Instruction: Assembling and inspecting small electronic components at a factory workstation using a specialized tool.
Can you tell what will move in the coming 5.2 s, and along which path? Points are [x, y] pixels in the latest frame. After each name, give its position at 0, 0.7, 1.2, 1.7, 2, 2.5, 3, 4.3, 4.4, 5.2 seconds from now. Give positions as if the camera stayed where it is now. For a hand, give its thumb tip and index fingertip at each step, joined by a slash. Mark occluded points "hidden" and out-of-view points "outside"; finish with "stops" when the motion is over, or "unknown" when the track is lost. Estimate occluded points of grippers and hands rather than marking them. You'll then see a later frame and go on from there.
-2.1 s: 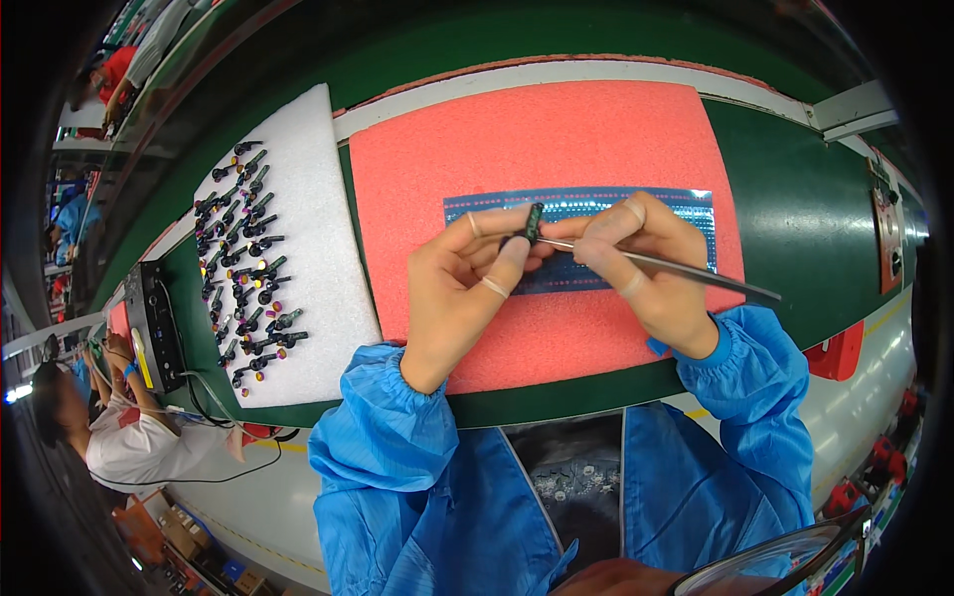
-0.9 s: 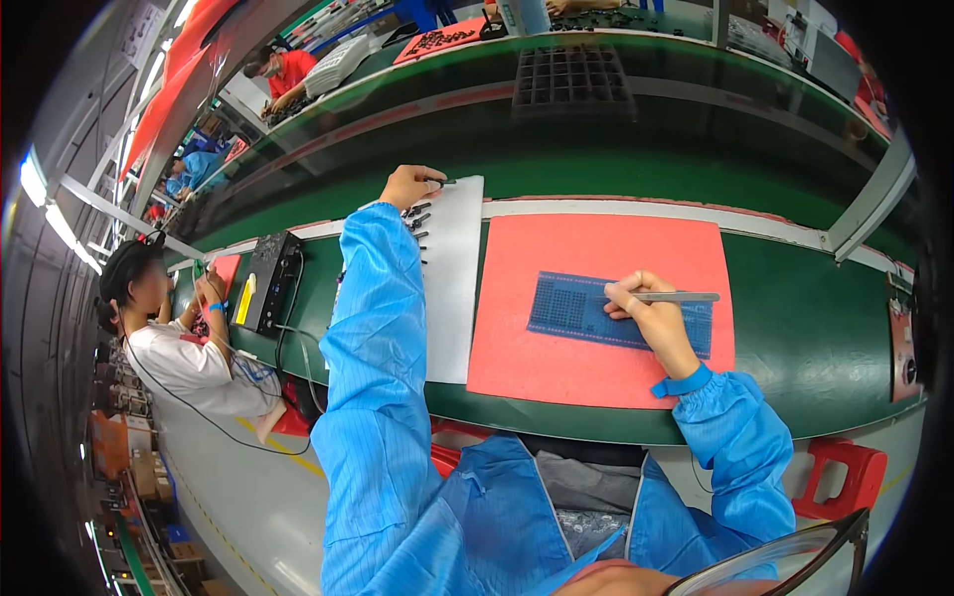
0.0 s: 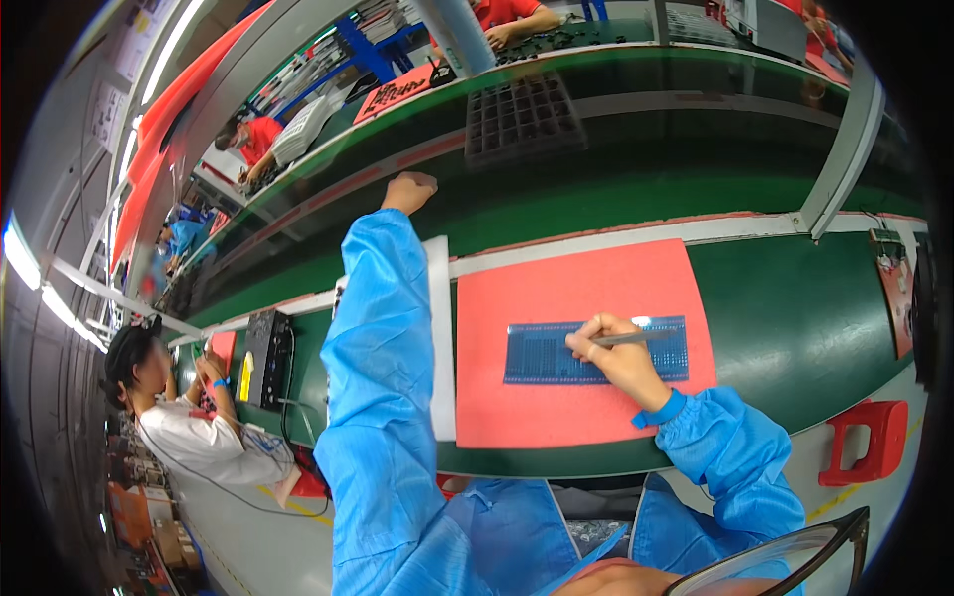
metal tweezers: [623, 338] [603, 361] [602, 359] [597, 348] [589, 334] [592, 323] [599, 324] [600, 323] [606, 322] [628, 309]
clear plastic compartment tray of components: [522, 115] [522, 115] [506, 115] [567, 77] [728, 192] [781, 316] [779, 325] [768, 305] [766, 305] [752, 318]
left hand: [431, 191]/[436, 185] [435, 150]/[425, 152] [435, 134]/[441, 129] [486, 105]/[488, 104] [630, 215]/[626, 218] [745, 372]/[749, 342] [750, 385]/[755, 379] [761, 367]/[759, 363] [769, 367]/[770, 369] [767, 372]/[768, 363]
right hand: [574, 340]/[581, 343] [556, 357]/[567, 357] [562, 354]/[572, 354] [564, 348]/[574, 350] [562, 336]/[573, 336] [560, 335]/[571, 339] [561, 338]/[574, 340] [561, 340]/[571, 340] [564, 337]/[575, 338] [573, 310]/[580, 319]

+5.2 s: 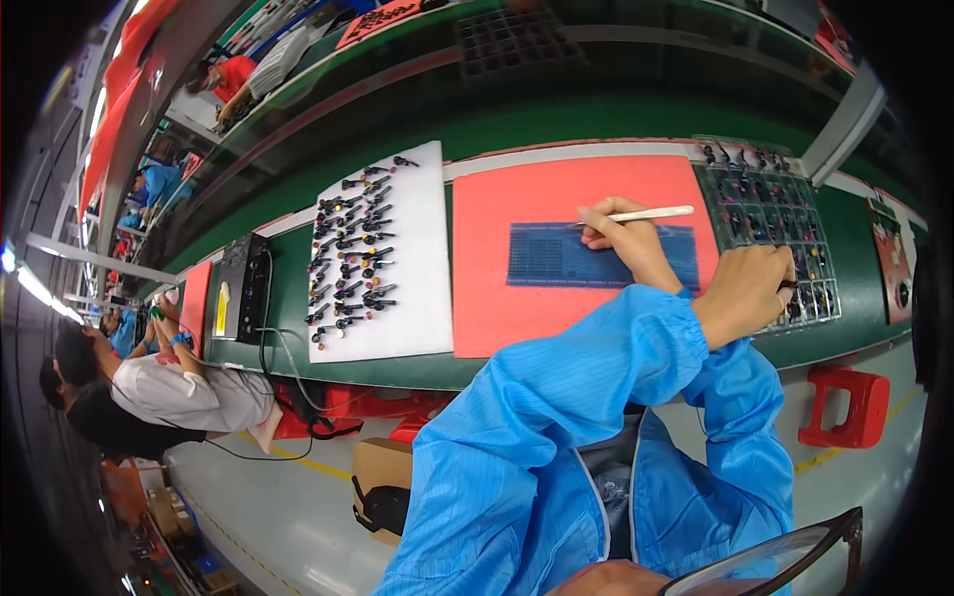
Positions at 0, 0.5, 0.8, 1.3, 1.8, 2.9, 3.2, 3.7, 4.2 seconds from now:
metal tweezers: [638, 216] [641, 220] [640, 215] [636, 219] [628, 234] [621, 239] stops
blue anti-static wrist strap: hidden hidden hidden hidden hidden [662, 477] [638, 475] [670, 457] [646, 387]
left hand: [779, 292]/[780, 283] [783, 307]/[786, 296] [776, 307]/[779, 299] [775, 317]/[776, 301] [775, 321]/[774, 306] [610, 483]/[606, 470] [590, 472]/[581, 471] [630, 462]/[618, 462] [638, 403]/[644, 386]
right hand: [584, 209]/[590, 220] [587, 215]/[595, 224] [587, 210]/[589, 219] [608, 204]/[606, 201] [634, 204]/[619, 176] [610, 407]/[601, 396] [599, 450]/[591, 412] [645, 494]/[624, 432] [661, 408]/[670, 367]

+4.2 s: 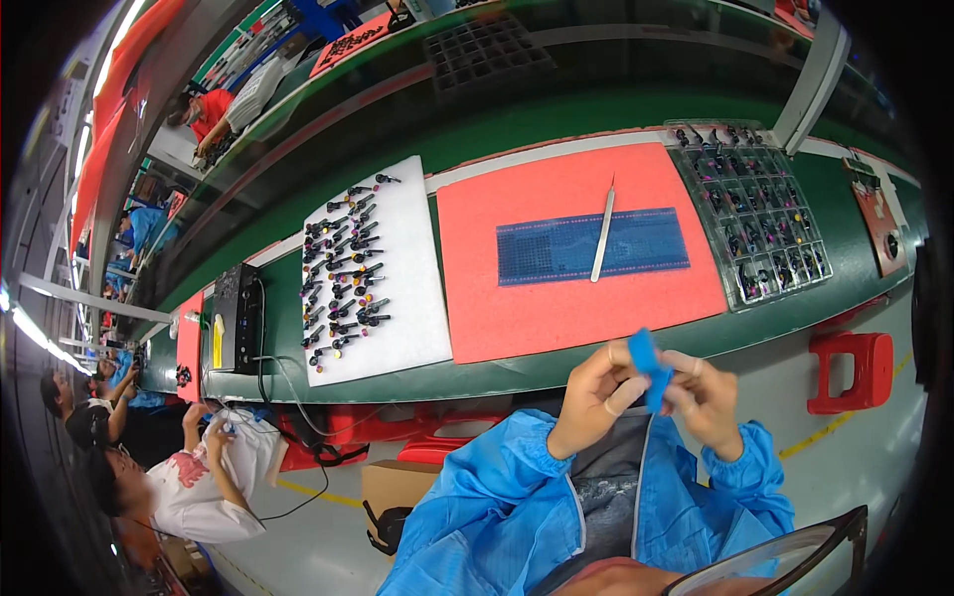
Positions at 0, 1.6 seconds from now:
blue anti-static wrist strap: [648, 370] [726, 167]
left hand: [642, 387]/[646, 370] outside

